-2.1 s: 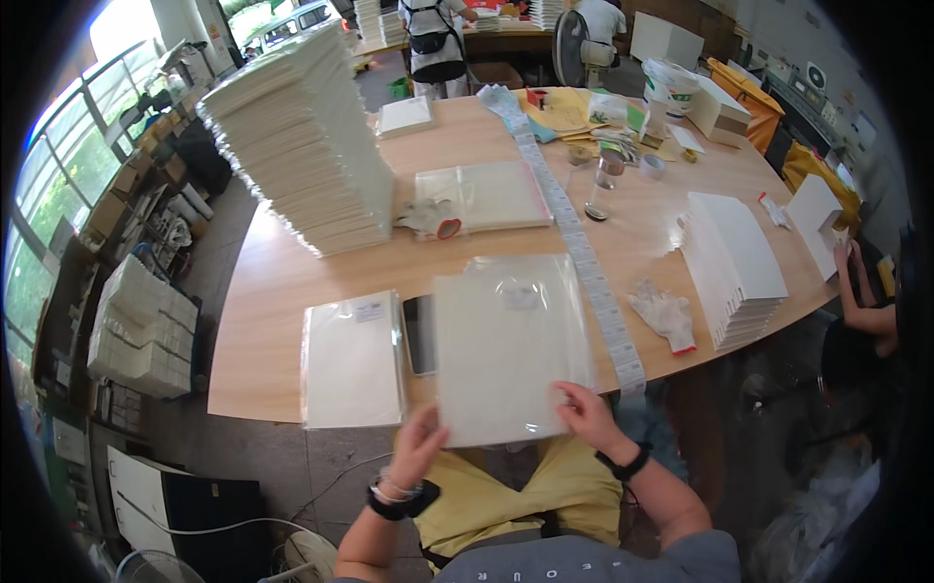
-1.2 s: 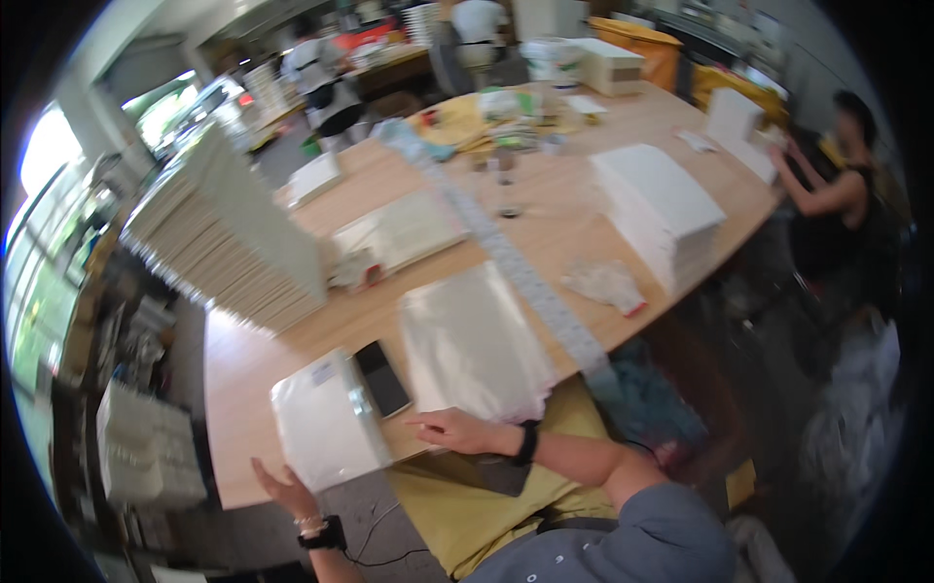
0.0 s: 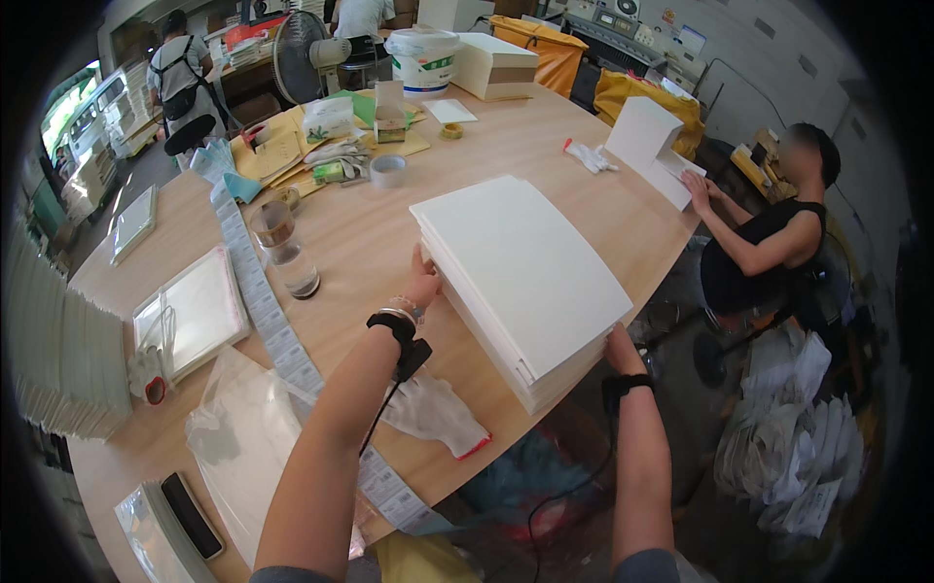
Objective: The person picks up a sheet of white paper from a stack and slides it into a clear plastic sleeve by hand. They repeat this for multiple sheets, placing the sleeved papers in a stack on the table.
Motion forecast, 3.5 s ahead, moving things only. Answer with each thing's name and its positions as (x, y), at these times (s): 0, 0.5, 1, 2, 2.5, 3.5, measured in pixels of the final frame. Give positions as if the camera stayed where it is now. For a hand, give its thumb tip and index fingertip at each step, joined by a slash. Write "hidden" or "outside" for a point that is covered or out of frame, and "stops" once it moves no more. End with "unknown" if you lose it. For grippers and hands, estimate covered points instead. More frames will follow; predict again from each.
stack of white paper sheets: (522, 284) (484, 332) (467, 349) stops
pile of clear sleeves with pink edge: (248, 445) (248, 445) (273, 472) (274, 465) (269, 466) (257, 470)
left hand: (444, 283)/(432, 244) (376, 323)/(379, 303) (297, 572)/(256, 549) (305, 564)/(270, 547) (303, 554)/(283, 535) (274, 527)/(272, 522)
right hand: (602, 329)/(592, 318) (579, 365)/(571, 352) (374, 524)/(347, 511) (345, 483)/(355, 467) (444, 503)/(442, 497) (570, 365)/(562, 370)

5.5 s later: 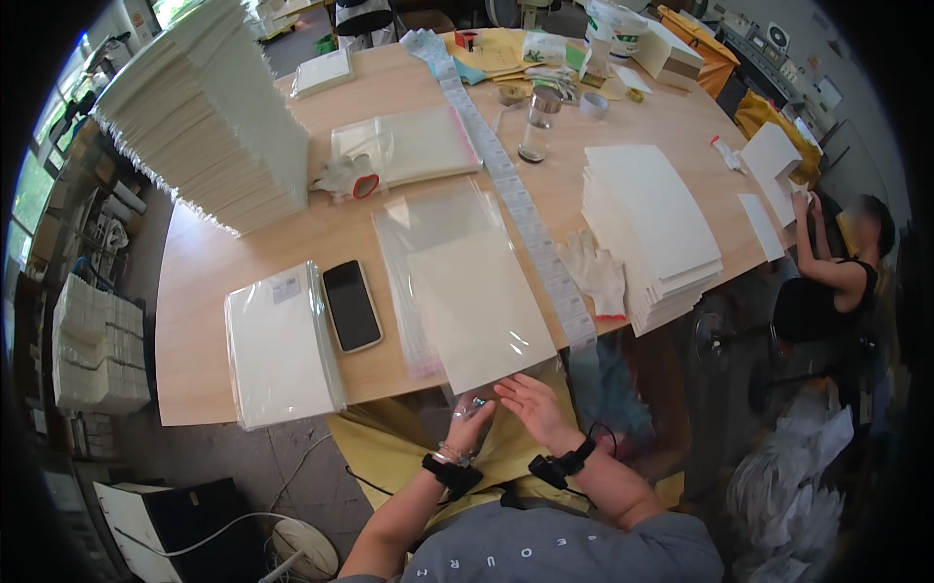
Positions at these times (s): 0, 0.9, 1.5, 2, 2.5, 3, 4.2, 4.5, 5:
long strip of sticker labels: (514, 197) (514, 197) (514, 197) (514, 197) (529, 210) (522, 201) (513, 192) stops
white paper sheet: (479, 310) (480, 313) (480, 321) (478, 328) (495, 337) (480, 333) (449, 324) (273, 347) (278, 346)
clear plastic sleeve: (479, 315) (480, 318) (479, 323) (478, 328) (495, 337) (480, 333) (449, 324) (273, 347) (278, 346)
small printed sticker label: hidden hidden hidden hidden hidden (601, 332) (457, 252) (287, 283) (285, 291)
left hand: (485, 402)/(484, 392) (430, 414)/(432, 405) (445, 418)/(447, 410) (431, 398)/(438, 407) (520, 368)/(524, 369) (567, 348)/(562, 356) (395, 415)/(387, 395) (245, 406)/(238, 385) (252, 410)/(226, 395)
right hand: (521, 388)/(509, 379) (655, 406)/(653, 400) (558, 377)/(556, 373) (551, 366)/(557, 359) (588, 356)/(588, 344) (603, 339)/(603, 331) (507, 372)/(505, 348) (325, 385)/(319, 367) (492, 348)/(488, 338)

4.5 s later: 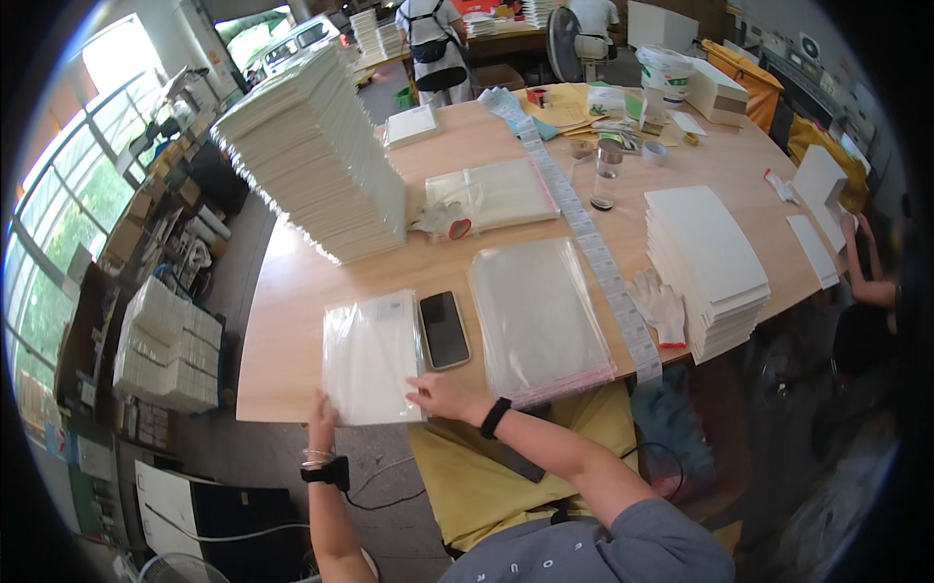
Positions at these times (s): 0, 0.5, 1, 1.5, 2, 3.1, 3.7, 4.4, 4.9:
white paper sheet: hidden hidden (706, 238) (718, 230) (598, 416) (599, 364) (579, 365) (568, 342) (565, 341)
clear plastic sleeve: hidden hidden (542, 316) (537, 313) (538, 307) (540, 318) (579, 365) (567, 346) (565, 344)
left hand: (335, 409)/(330, 391) (346, 407)/(324, 389) (519, 404)/(522, 392) (528, 384)/(524, 372) (519, 347)/(518, 343) (542, 352)/(539, 343) (580, 441)/(582, 433) (563, 434)/(557, 416) (525, 426)/(543, 429)
right hand: (418, 393)/(414, 378) (567, 364)/(564, 356) (714, 302)/(727, 287) (753, 266)/(747, 271) (660, 432)/(650, 431) (632, 417)/(627, 414) (584, 429)/(582, 421) (581, 413)/(572, 416) (536, 435)/(537, 428)

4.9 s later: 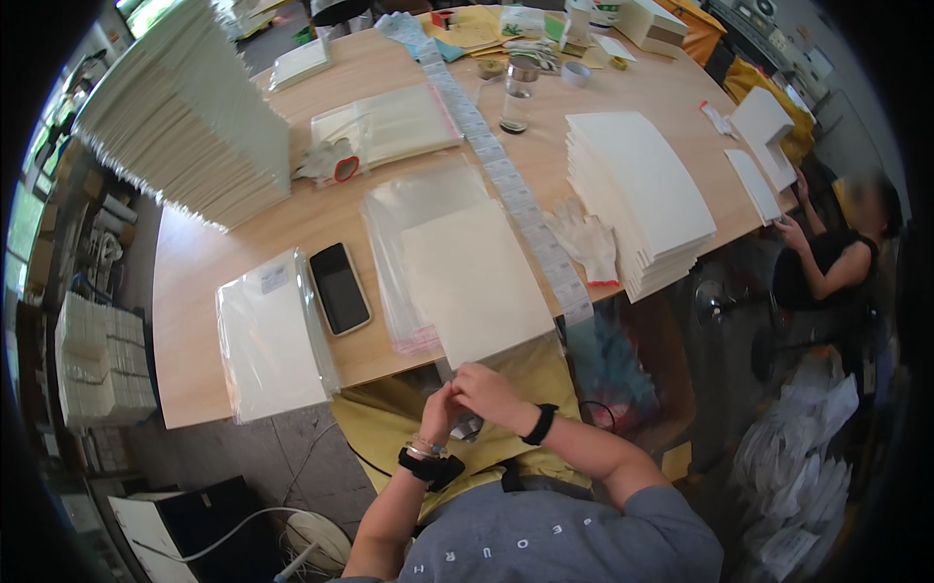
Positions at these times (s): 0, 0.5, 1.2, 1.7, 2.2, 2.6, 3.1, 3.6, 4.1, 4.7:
long strip of sticker labels: (504, 175) (504, 175) (504, 175) (512, 182) (510, 191) (489, 162) stops
white paper sheet: (476, 283) (476, 287) (470, 300) (483, 306) (479, 307) (480, 303) (482, 317) (472, 298) (269, 342) (268, 340)
clear plastic sleeve: (476, 287) (476, 292) (469, 300) (483, 306) (479, 307) (480, 303) (482, 317) (472, 298) (269, 342) (268, 340)
small printed sticker label: hidden hidden hidden hidden (590, 325) (510, 265) (480, 258) (480, 230) (274, 280) (269, 282)
left hand: (445, 384)/(465, 385) (435, 396)/(435, 384) (439, 378)/(435, 382) (456, 373)/(447, 362) (573, 319)/(564, 336) (489, 364)/(487, 352) (458, 400)/(455, 394) (445, 378)/(432, 354) (241, 403)/(238, 390) (333, 390)/(338, 384)
right hand: (458, 395)/(457, 387) (648, 381)/(645, 365) (544, 334)/(550, 338) (588, 311)/(593, 310) (610, 340)/(608, 330) (531, 252)/(528, 247) (485, 245)/(492, 223) (547, 332)/(545, 306) (317, 381)/(307, 364) (680, 265)/(672, 264)

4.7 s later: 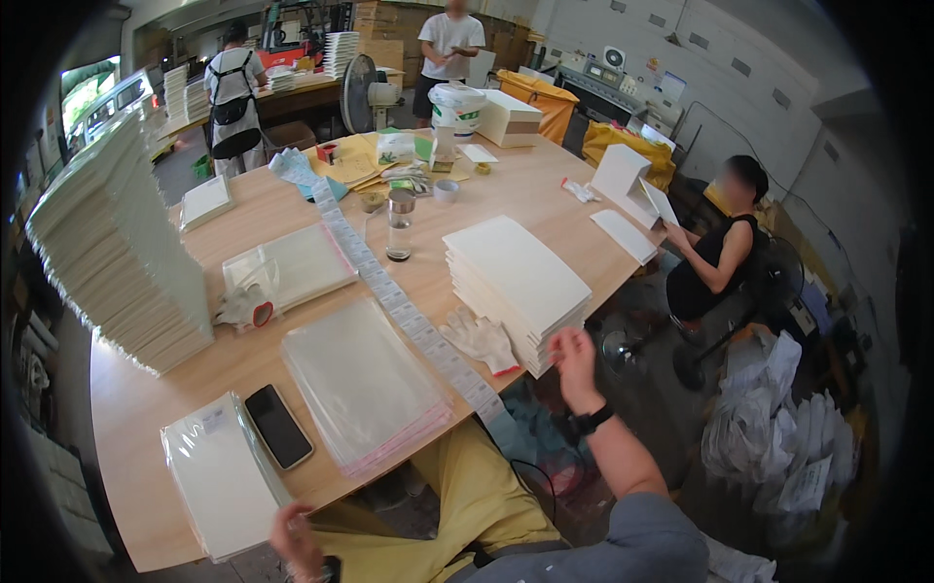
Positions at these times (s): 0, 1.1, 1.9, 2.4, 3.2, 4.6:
white paper sheet: hidden (463, 454) (450, 432) (398, 395) (388, 400) (403, 421)
clear plastic sleeve: hidden (356, 377) (408, 416) (399, 397) (390, 404) (403, 421)
left hand: (298, 514)/(300, 508) (363, 422)/(358, 411) (417, 434)/(420, 423) (442, 478)/(444, 474) (389, 491)/(404, 488) (389, 489)/(394, 494)
right hand: (565, 333)/(559, 335) (532, 429)/(520, 425) (513, 457)/(509, 457) (447, 446)/(436, 443) (557, 383)/(554, 385) (478, 425)/(480, 418)

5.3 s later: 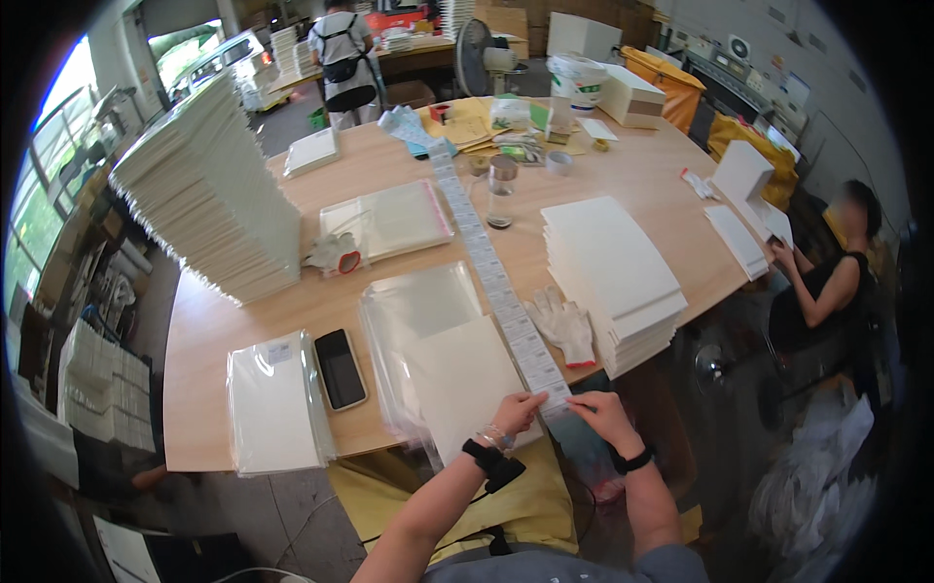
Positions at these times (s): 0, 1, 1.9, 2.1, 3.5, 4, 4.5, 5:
long strip of sticker labels: (489, 271) (475, 258) stops
white paper sheet: (470, 386) (477, 395) (277, 404) stops
clear plastic sleeve: (470, 386) (477, 395) (277, 404) stops
white paper sheet: hidden hidden hidden hidden (610, 288) (515, 451) (517, 406) (502, 407)
clear plastic sleeve: hidden hidden hidden hidden (436, 341) (435, 336) (431, 337) (492, 391)
small printed sticker label: (556, 404) (479, 343) (283, 349) (284, 347) (277, 353) stops
left hand: (542, 394)/(537, 408) (455, 469)/(454, 462) (246, 449)/(238, 433) (247, 448)/(224, 436) (433, 398)/(430, 389) (440, 379)/(429, 373) (427, 371)/(431, 377) (501, 432)/(502, 419)
right hand: (575, 410)/(572, 399) (488, 333)/(494, 314) (319, 443)/(311, 427) (337, 434)/(328, 421) (658, 347)/(650, 338) (589, 464)/(579, 461) (566, 451)/(561, 448) (543, 463)/(535, 458)

